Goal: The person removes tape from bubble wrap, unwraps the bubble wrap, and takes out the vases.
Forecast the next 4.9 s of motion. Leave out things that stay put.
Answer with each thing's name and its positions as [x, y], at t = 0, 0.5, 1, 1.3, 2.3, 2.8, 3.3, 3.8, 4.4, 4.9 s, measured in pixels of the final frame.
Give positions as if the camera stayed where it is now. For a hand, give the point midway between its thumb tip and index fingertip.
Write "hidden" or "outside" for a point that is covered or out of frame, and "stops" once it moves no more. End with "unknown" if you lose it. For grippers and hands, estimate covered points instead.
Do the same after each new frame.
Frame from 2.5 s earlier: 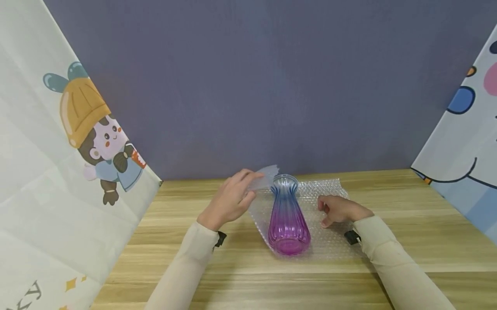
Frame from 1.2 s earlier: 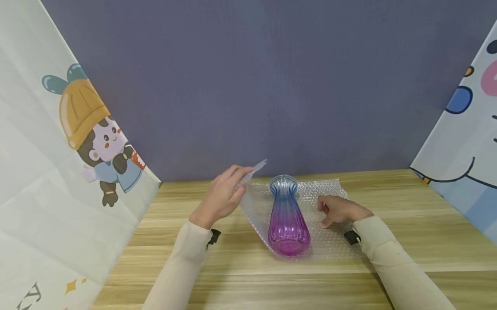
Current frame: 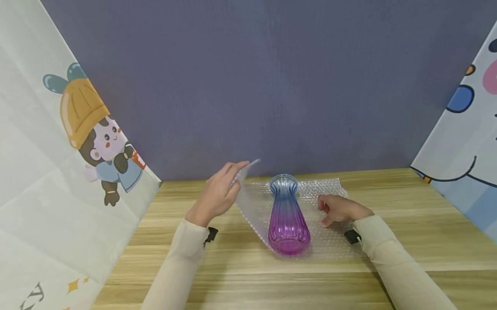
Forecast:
clear bubble wrap sheet: [283, 214] [283, 215] [287, 209] [287, 209] [285, 209] [285, 210] [284, 210] [284, 210] [287, 205] [286, 205]
right hand: [325, 221] [325, 221] [327, 215] [327, 215] [327, 214] [327, 214] [327, 214] [326, 214] [327, 207] [327, 206]

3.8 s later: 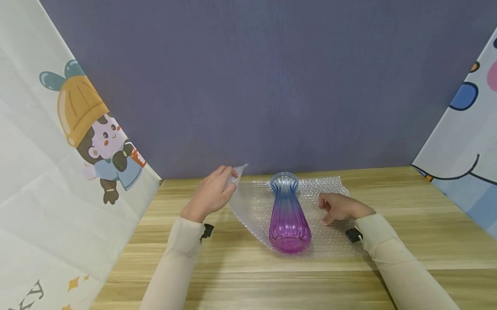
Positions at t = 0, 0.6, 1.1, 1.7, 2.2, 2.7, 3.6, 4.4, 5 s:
left hand: [237, 181] [241, 178] [241, 179] [240, 182] [239, 185] [236, 187] [229, 202] [226, 205] [219, 203]

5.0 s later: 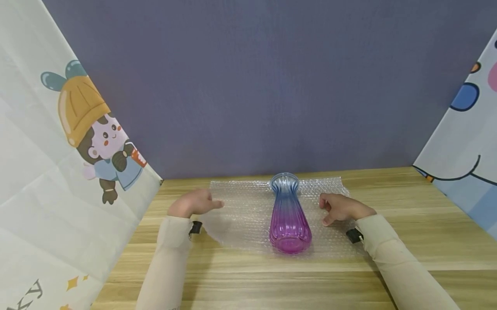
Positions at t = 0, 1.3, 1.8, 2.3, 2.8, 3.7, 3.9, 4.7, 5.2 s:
left hand: [215, 207] [252, 196] [256, 207] [257, 217] [256, 215] stops
right hand: [326, 219] [327, 219] [326, 219] [327, 219] [326, 218] [326, 219] [326, 219] [313, 188] [304, 187]

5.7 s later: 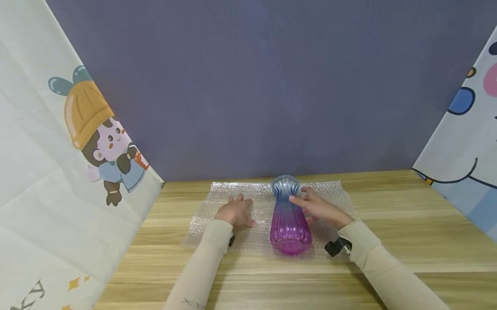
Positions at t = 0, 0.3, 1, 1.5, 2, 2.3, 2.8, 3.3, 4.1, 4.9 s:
blue and purple glass vase: [289, 218] [289, 218] [290, 220] [292, 220] [294, 221] [296, 222] stops
right hand: [299, 194] [296, 197] [297, 201] [296, 196] [296, 196] [294, 195] [296, 197] [299, 201] [301, 208] [298, 205]

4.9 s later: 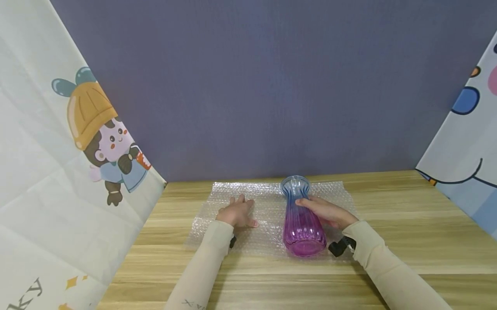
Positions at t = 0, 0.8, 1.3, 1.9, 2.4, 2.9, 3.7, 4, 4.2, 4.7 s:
blue and purple glass vase: [301, 219] [302, 219] [302, 218] [302, 218] [304, 213] [306, 208] [311, 192] [312, 188] stops
right hand: [300, 201] [299, 204] [300, 204] [301, 203] [302, 199] [306, 189] [315, 174] [316, 170] stops

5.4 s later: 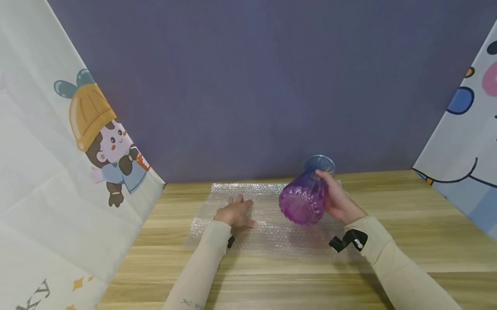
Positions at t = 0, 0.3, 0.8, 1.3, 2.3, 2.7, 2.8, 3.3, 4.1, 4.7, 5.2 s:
blue and purple glass vase: [306, 193] [305, 195] [303, 193] [303, 191] [303, 192] [304, 187] [305, 187] [308, 180] [316, 176] [321, 178] [326, 182]
right hand: [318, 175] [318, 178] [315, 179] [316, 182] [317, 182] [318, 179] [318, 178] [322, 173] [329, 169] [335, 171] [340, 174]

